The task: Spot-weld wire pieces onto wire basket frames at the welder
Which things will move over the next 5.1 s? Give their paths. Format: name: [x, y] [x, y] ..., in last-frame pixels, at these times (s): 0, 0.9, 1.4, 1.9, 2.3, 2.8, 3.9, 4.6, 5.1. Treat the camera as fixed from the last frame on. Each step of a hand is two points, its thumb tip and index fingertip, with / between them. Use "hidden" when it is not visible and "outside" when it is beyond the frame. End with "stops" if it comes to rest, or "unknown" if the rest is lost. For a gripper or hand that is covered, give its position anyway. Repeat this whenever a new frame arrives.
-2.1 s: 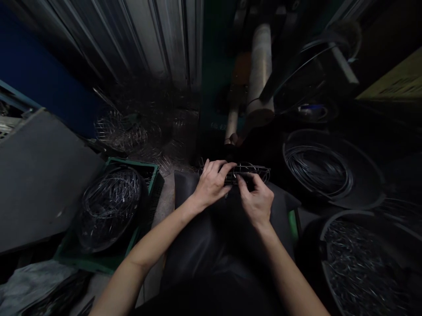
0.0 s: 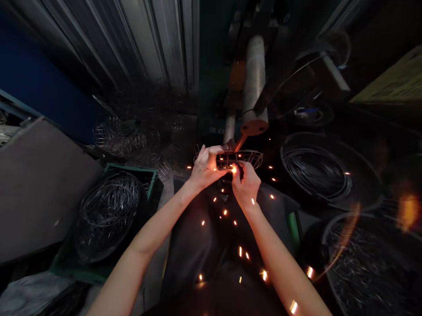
round wire basket frame: [232, 161] [229, 200] [236, 196] [237, 187] [235, 185] [235, 171] [235, 159] [238, 174] [205, 217]
short wire piece: hidden hidden hidden hidden [242, 187] [233, 174] [234, 165] hidden hidden
left hand: [228, 168]/[222, 152] [211, 202]/[201, 180] [219, 201]/[221, 181] [227, 197]/[228, 177] [228, 193]/[232, 176] [225, 179]/[226, 163] [226, 166]/[222, 155] [225, 181]/[223, 171] [166, 238]/[174, 237]

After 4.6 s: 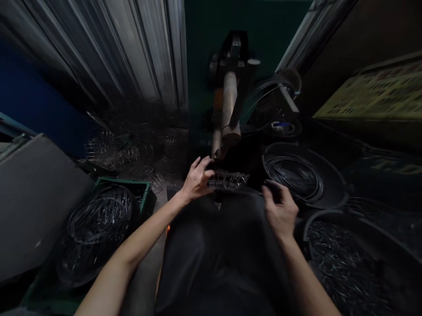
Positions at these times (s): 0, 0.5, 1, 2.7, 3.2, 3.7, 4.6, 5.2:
round wire basket frame: [226, 180] [198, 222] [188, 230] [252, 199] [264, 172] [257, 182] [239, 180] [241, 182]
left hand: [214, 187]/[212, 178] [161, 245]/[169, 243] [141, 247]/[133, 232] [188, 162]/[201, 171] [177, 156]/[202, 174] [184, 163]/[202, 170] [219, 182]/[202, 168] [217, 177]/[202, 168]
right hand: [264, 189]/[266, 183] [232, 199]/[231, 197] [211, 214]/[213, 209] [290, 180]/[298, 179] [291, 129]/[301, 129] [295, 155]/[304, 150] [267, 168]/[269, 167] [269, 170]/[269, 171]

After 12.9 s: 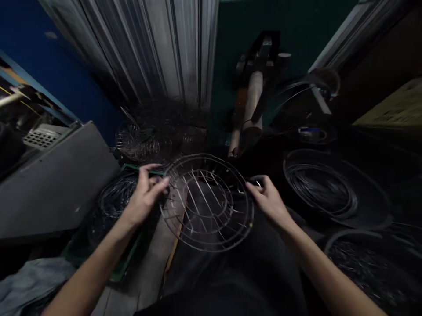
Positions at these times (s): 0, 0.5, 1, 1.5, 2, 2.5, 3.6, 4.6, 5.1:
round wire basket frame: [206, 203] [204, 150] [229, 134] [222, 148] [224, 143] [237, 138] [220, 145] [224, 146] [218, 148]
left hand: [168, 176]/[161, 166] [199, 112]/[187, 110] [240, 71]/[220, 75] [197, 119]/[185, 119] [201, 104]/[187, 110] [249, 100]/[226, 88] [190, 133]/[179, 130] [186, 135]/[176, 136] [183, 137]/[174, 138]
right hand: [246, 184]/[251, 183] [239, 166]/[245, 164] [256, 156]/[262, 153] [259, 161]/[259, 160] [249, 162]/[246, 161] [243, 160]/[244, 166] [250, 154]/[250, 157] [271, 157]/[274, 150] [256, 158]/[253, 153]

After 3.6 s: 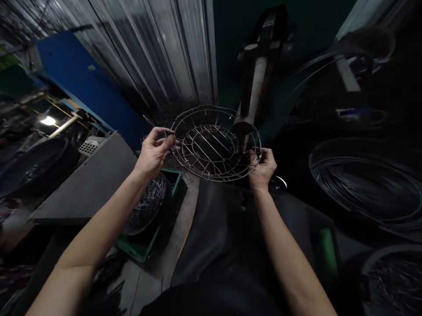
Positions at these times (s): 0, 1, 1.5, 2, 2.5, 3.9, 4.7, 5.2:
round wire basket frame: [214, 144] [215, 145] [214, 146] [211, 151] [212, 150] [205, 145] [204, 185] [209, 175]
left hand: [175, 136]/[171, 134] [174, 138]/[171, 139] [172, 140]/[170, 141] [172, 147]/[169, 147] [169, 147]/[168, 146] [176, 133]/[169, 130] [210, 198]/[194, 179] [232, 160]/[207, 150]
right hand: [252, 150]/[254, 153] [276, 152]/[282, 144] [259, 154]/[258, 148] [254, 154]/[251, 154] [253, 152]/[252, 151] [288, 161]/[289, 154] [265, 231]/[252, 213] [262, 213]/[256, 198]

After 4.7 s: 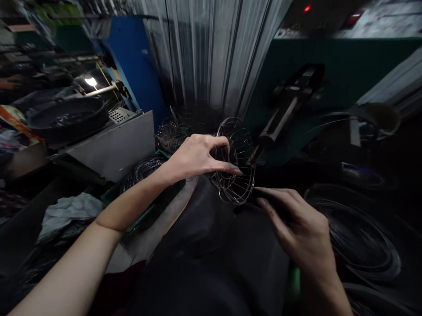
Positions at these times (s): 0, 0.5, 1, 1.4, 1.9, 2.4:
round wire basket frame: [233, 162] [233, 160] [235, 165] [242, 169] [252, 171] [209, 216]
left hand: [236, 170]/[225, 157] [258, 151]/[237, 143] [263, 142]/[243, 134] [291, 138]/[275, 126] [182, 156]/[186, 147] [161, 173]/[167, 164]
right hand: [266, 201]/[260, 188] [266, 193]/[264, 184] [248, 162]/[248, 156] [272, 156]/[269, 154] [286, 156]/[285, 168] [236, 195]/[238, 208]

